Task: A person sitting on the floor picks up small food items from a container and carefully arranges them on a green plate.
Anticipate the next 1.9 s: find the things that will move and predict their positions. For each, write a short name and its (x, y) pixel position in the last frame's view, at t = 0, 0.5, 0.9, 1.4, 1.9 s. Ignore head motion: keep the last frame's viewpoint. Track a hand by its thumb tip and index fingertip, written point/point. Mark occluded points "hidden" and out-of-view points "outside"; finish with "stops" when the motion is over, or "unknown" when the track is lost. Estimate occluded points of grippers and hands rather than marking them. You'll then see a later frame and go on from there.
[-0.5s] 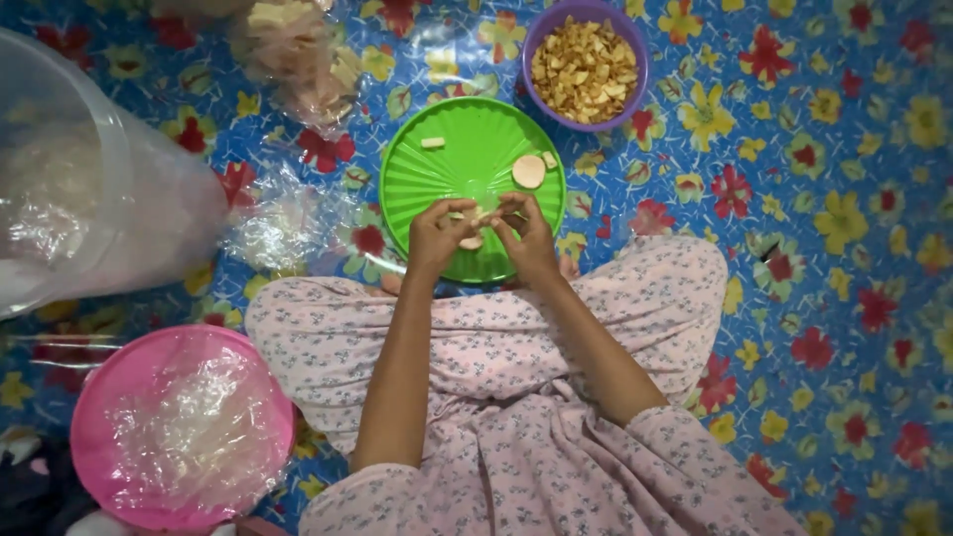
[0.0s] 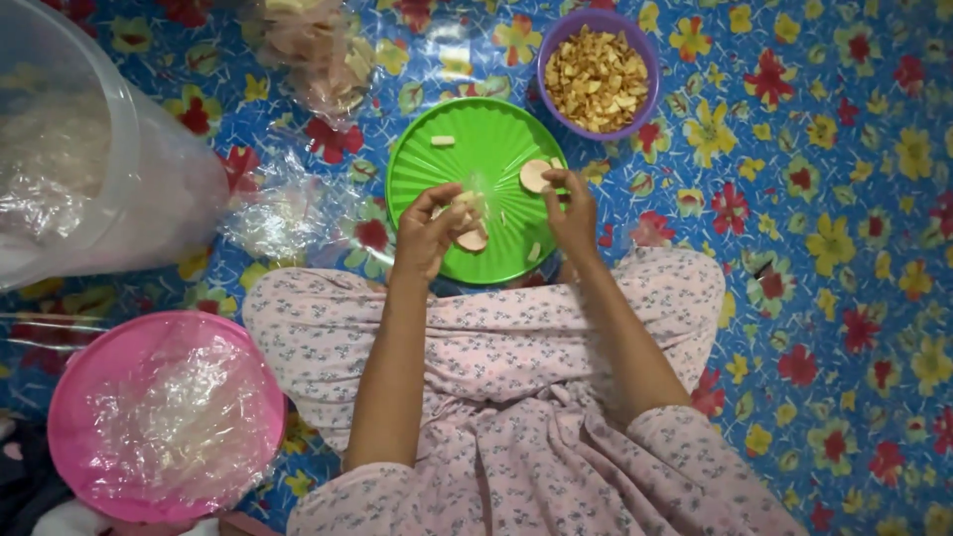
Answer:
small clear plastic bag with snack pieces: (465, 207) (472, 204) (481, 208) stops
pale yellow snack stick: (557, 164) (546, 176) (537, 186) (513, 211) (509, 215)
left hand: (461, 205)/(455, 187) (464, 210)/(456, 185) (480, 217)/(469, 190) (484, 221)/(473, 196) (488, 226)/(477, 199)
right hand: (545, 190)/(544, 177) (554, 181)/(554, 163) (539, 192)/(542, 181) (514, 221)/(519, 210) (513, 225)/(519, 216)

